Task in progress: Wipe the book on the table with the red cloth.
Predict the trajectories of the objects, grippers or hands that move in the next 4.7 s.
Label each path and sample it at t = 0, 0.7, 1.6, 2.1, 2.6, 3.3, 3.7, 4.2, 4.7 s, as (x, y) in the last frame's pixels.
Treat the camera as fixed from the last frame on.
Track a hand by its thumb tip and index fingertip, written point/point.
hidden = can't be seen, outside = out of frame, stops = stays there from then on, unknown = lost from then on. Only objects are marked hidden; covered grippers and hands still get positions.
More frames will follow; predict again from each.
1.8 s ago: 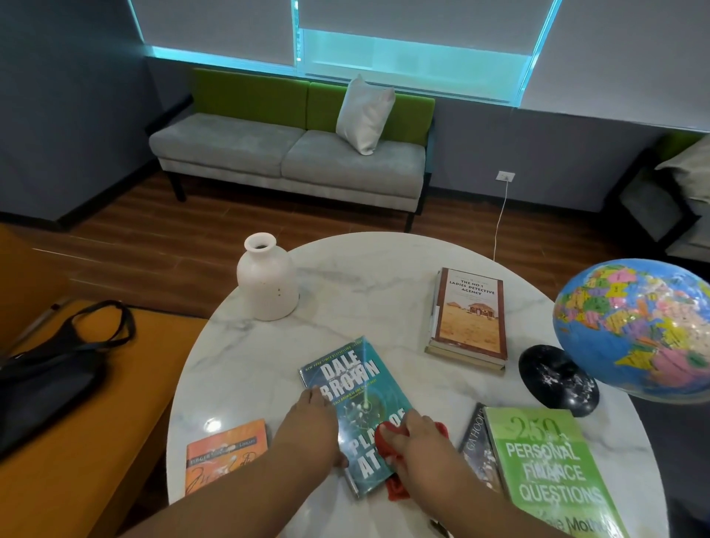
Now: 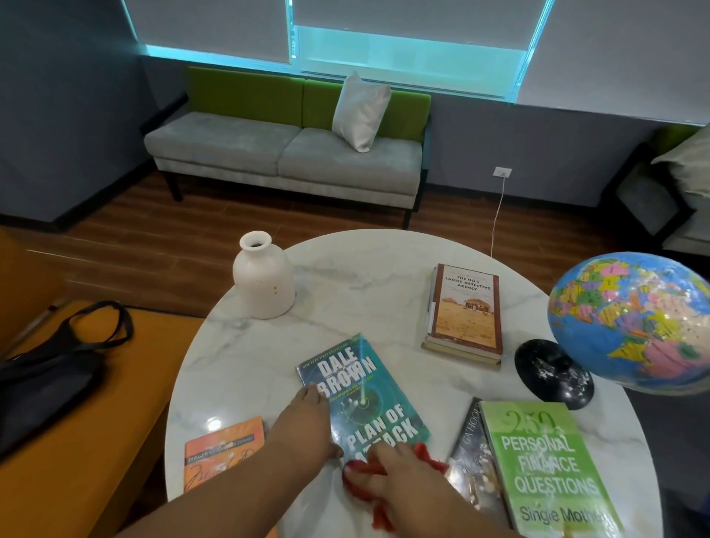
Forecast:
red cloth: (380, 480) (398, 446) (369, 445) (362, 449) (365, 433) (374, 421) (372, 399) (370, 398) (361, 396)
left hand: (350, 440)/(328, 384) (349, 441)/(330, 385) (348, 442)/(320, 368) (345, 445)/(306, 365) (344, 442)/(311, 366) stops
right hand: (357, 501)/(341, 489) (381, 472)/(358, 419) (348, 430)/(335, 421) (326, 445)/(338, 439) (353, 410)/(339, 395) (351, 388)/(361, 387) (361, 370)/(361, 352) (355, 362)/(350, 359) (344, 362)/(348, 356)

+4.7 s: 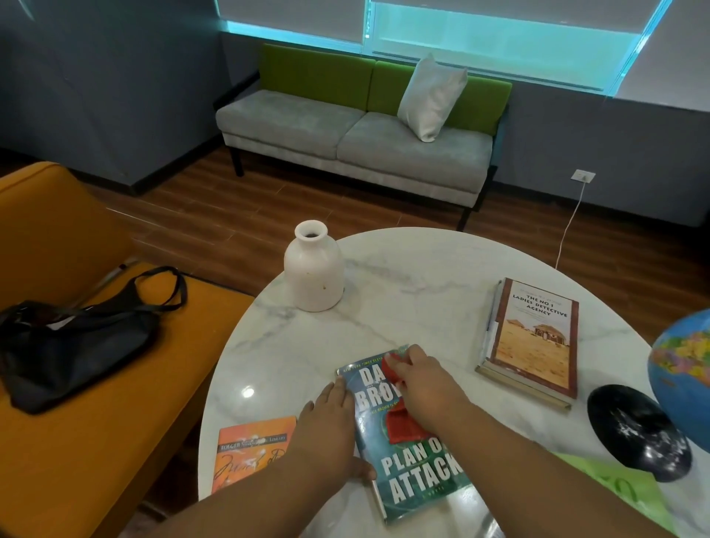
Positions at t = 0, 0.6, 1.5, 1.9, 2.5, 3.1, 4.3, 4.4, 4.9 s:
red cloth: (402, 414) (395, 434) (400, 455) (394, 481) (370, 423) (388, 440) (431, 494) (451, 479) (480, 478)
left hand: (378, 465)/(356, 372) (377, 466)/(355, 372) (380, 466)/(350, 371) (377, 464)/(345, 369) (381, 467)/(333, 369) (373, 470)/(349, 370) (377, 446)/(348, 373) (379, 446)/(350, 373) (372, 448)/(347, 380)
right hand: (387, 373)/(392, 367) (378, 407)/(379, 392) (383, 425)/(370, 404) (369, 446)/(344, 423) (363, 400)/(344, 365) (391, 463)/(367, 425) (420, 532)/(403, 477) (441, 500)/(425, 451) (478, 443)/(471, 412)

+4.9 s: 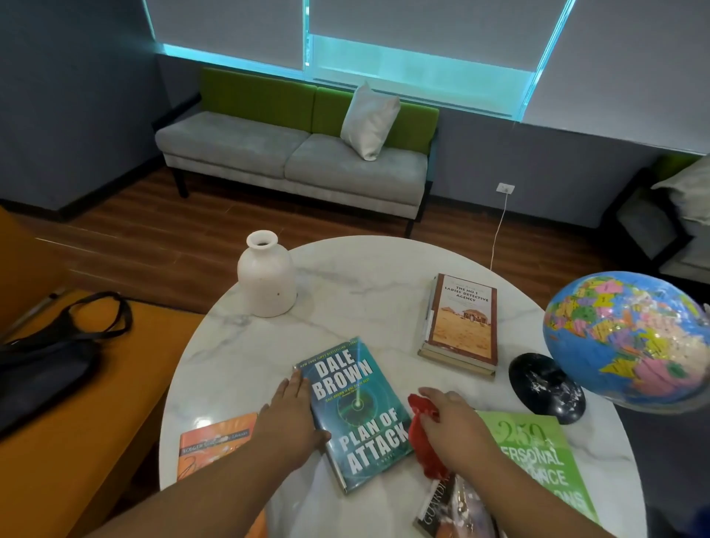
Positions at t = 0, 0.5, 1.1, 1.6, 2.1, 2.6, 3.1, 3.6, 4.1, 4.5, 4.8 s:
teal Dale Brown paperback: (355, 412) (353, 409) (354, 410) (358, 404) (377, 314) (467, 291) (467, 307) stops
red cloth: (424, 437) (415, 471) (406, 473) (432, 433) (435, 396) (499, 386) (496, 398) (492, 398) (347, 480) (296, 524) (366, 500)
thin orange paperback: (219, 453) (219, 453) (219, 453) (219, 453) (219, 453) (219, 453) (219, 453) (219, 453) (219, 453) (231, 492) (302, 451)
left hand: (330, 429)/(304, 373) (319, 436)/(323, 440) (327, 440)/(333, 444) (347, 448)/(331, 418) (353, 339)/(347, 302) (438, 300)/(443, 285) (437, 327)/(437, 309) (413, 332)/(410, 317) (186, 464)/(184, 446) (199, 493)/(195, 489) (273, 471)/(282, 460)
right hand: (420, 408)/(413, 384) (407, 445)/(391, 434) (396, 446)/(385, 421) (424, 391)/(409, 382) (434, 371)/(417, 363) (497, 359)/(489, 343) (496, 373)/(487, 352) (490, 369)/(494, 356) (326, 451)/(323, 433) (288, 512)/(259, 492) (359, 484)/(332, 454)

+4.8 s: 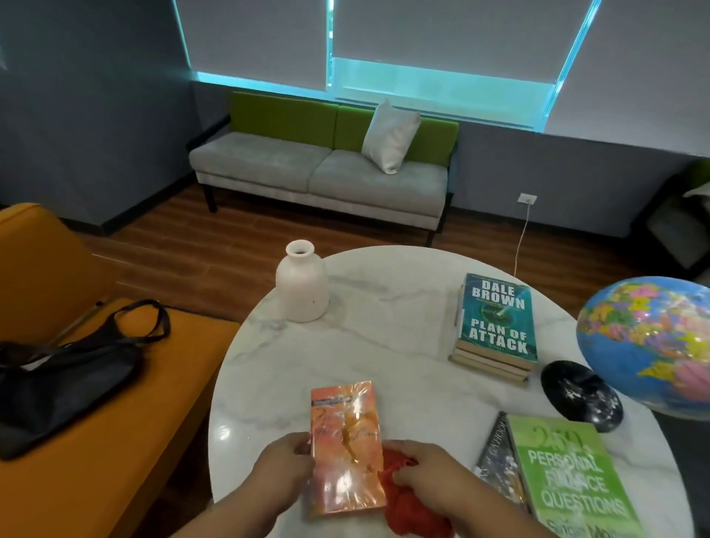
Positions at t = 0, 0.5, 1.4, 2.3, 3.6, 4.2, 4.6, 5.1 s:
red cloth: (408, 499) (451, 463) (426, 463) (427, 480) (413, 422) (417, 447) (410, 461) (409, 467)
thin orange paperback: (347, 447) (410, 431) (403, 431) (402, 431) (398, 426) stops
left hand: (319, 466)/(327, 456) (376, 454)/(378, 405) (376, 475)/(376, 407) stops
right hand: (401, 483)/(373, 453) (442, 433)/(433, 410) (407, 470)/(391, 438) (410, 518)/(399, 494) (403, 416)/(386, 394) (403, 425)/(387, 413) (398, 427)/(384, 414) (398, 441)/(378, 428)

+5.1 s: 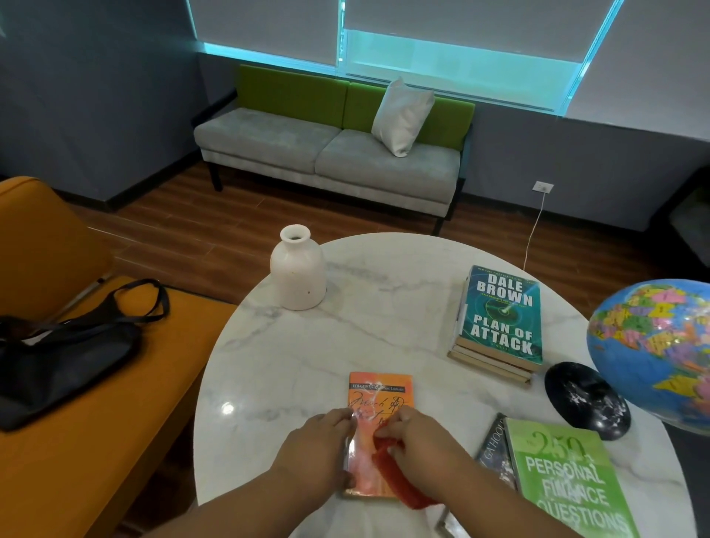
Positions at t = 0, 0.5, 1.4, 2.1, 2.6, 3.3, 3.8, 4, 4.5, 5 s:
red cloth: (395, 468) (395, 475) (401, 480) (392, 450) (390, 447) (400, 427) (399, 423) (388, 419) (401, 403) (409, 397)
left hand: (358, 474)/(363, 407) (356, 478)/(362, 408) (357, 484)/(358, 408) (358, 468)/(359, 412) (358, 470)/(353, 398) (358, 470)/(355, 398) (356, 470)/(353, 399) (358, 471)/(354, 400) (357, 469)/(353, 398) (362, 465)/(340, 395)
right hand: (385, 441)/(366, 427) (387, 455)/(364, 448) (372, 515)/(360, 494) (376, 457)/(359, 424) (376, 434)/(361, 414) (391, 398)/(377, 380) (387, 388)/(374, 376) (379, 391)/(367, 372) (369, 394)/(352, 374) (372, 400)/(351, 383)

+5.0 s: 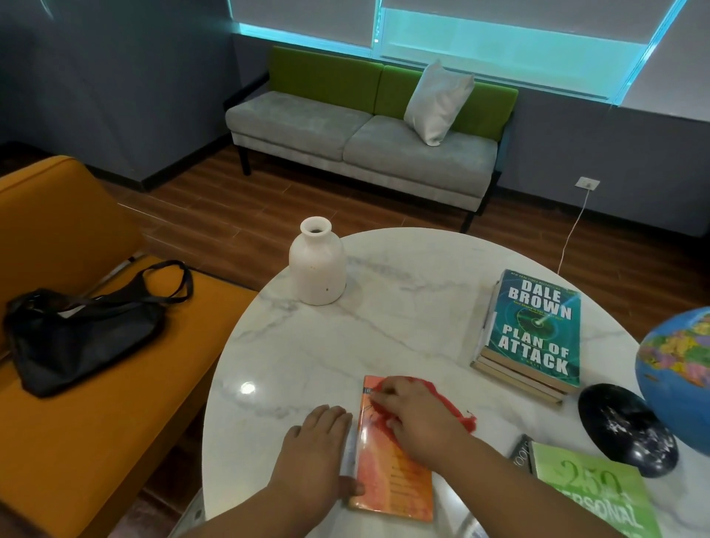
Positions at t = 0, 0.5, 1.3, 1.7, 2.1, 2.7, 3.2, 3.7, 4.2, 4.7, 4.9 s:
red cloth: (426, 408) (406, 440) (404, 476) (407, 470) (417, 428) (421, 444) (428, 403) (475, 433) (509, 446) (447, 463) (420, 465)
thin orange paperback: (394, 446) (393, 446) (394, 445) (395, 448) (393, 445) (406, 440) (399, 424) (424, 416) (410, 446) (406, 448) (409, 442)
left hand: (371, 475)/(352, 399) (367, 477)/(353, 397) (362, 497)/(366, 409) (363, 499)/(366, 410) (363, 501)/(352, 431) (391, 494)/(390, 448) (378, 432)/(385, 432) (383, 462)/(403, 436) (361, 505)/(396, 470) (350, 516)/(393, 485) (351, 517)/(398, 484)
right hand: (386, 408)/(364, 387) (384, 468)/(354, 463) (377, 514)/(353, 497) (378, 495)/(362, 471) (404, 413)/(389, 391) (417, 415)/(416, 386) (434, 387)/(413, 371) (481, 405)/(458, 387) (515, 408)/(505, 384) (453, 422)/(432, 405) (387, 455)/(365, 437)

